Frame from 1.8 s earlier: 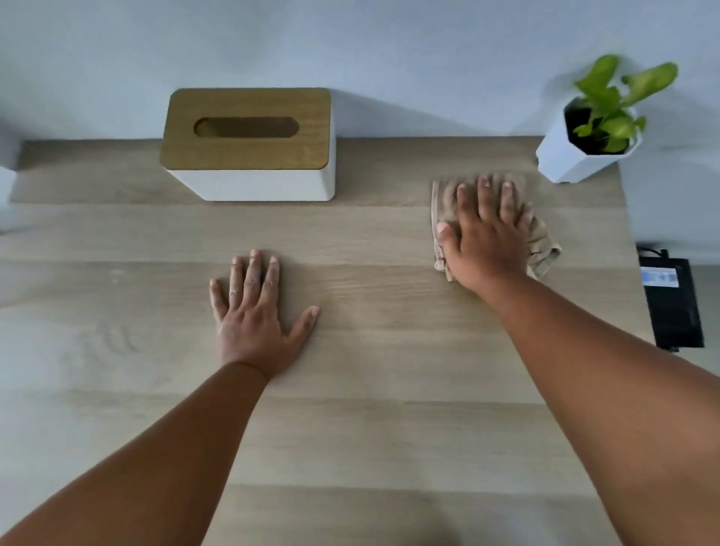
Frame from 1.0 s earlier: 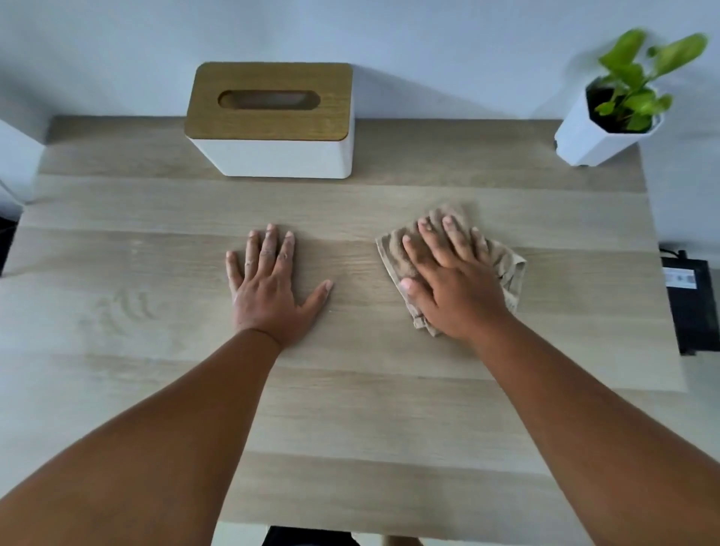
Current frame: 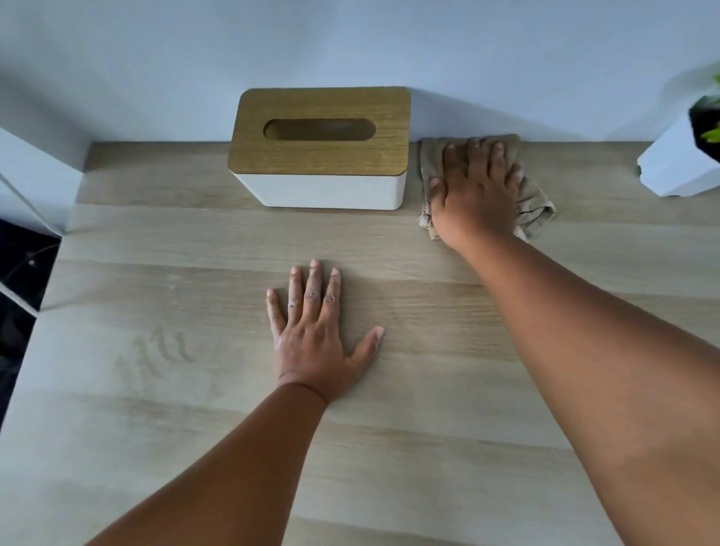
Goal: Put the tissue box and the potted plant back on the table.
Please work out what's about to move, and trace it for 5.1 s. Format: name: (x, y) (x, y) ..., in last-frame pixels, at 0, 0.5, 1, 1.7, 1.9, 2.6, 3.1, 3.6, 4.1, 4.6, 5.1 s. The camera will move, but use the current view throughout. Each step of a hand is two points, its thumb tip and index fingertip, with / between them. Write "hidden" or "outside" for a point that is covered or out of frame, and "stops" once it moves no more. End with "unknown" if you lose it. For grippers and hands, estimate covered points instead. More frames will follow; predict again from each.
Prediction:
beige cleaning cloth: (478, 189) (481, 328) (486, 325) (471, 320) (463, 337) (265, 279) (315, 363) (264, 445) (506, 453) (482, 523) (682, 487)
left hand: (377, 323)/(329, 270) (373, 324)/(329, 271) (370, 321)/(329, 271) (365, 324)/(331, 273) (351, 350)/(334, 295) (113, 421)/(90, 372) (108, 420)/(89, 372) (102, 426)/(89, 375) (227, 458)/(207, 391) (338, 403)/(308, 342) (476, 395)/(437, 326)
right hand: (438, 185)/(455, 157) (442, 345)/(446, 303) (440, 343)/(445, 299) (412, 336)/(430, 292) (392, 359)/(422, 316) (185, 301)/(207, 262) (227, 394)/(239, 345) (176, 494)/(182, 432) (438, 467)/(477, 422) outside/(456, 508) (671, 504)/(700, 452)

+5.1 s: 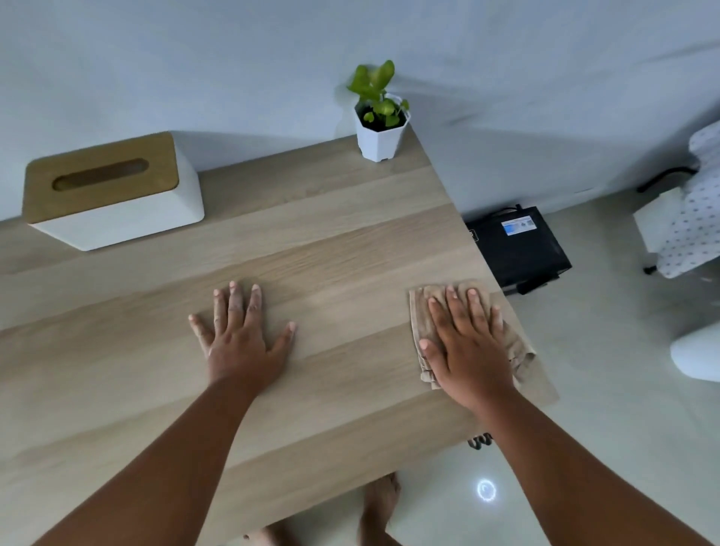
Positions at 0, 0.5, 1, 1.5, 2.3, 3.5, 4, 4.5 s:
beige cleaning cloth: (466, 338) (466, 374) (472, 384) (450, 364) (450, 364) hidden hidden hidden
green plant in white pot: (380, 124) (380, 124) (380, 124) (380, 124) (386, 122) (256, 155) (226, 159) (218, 161)
left hand: (289, 323)/(254, 289) (286, 300)/(247, 268) (283, 291)/(240, 262) (283, 292)/(240, 262) (283, 298)/(241, 264) stops
right hand: (429, 338)/(439, 300) (429, 383)/(439, 335) (423, 326)/(432, 314) (356, 220)/(402, 178) (357, 128)/(401, 108) (242, 175)/(273, 135) (213, 183)/(244, 141) (207, 189)/(236, 142)

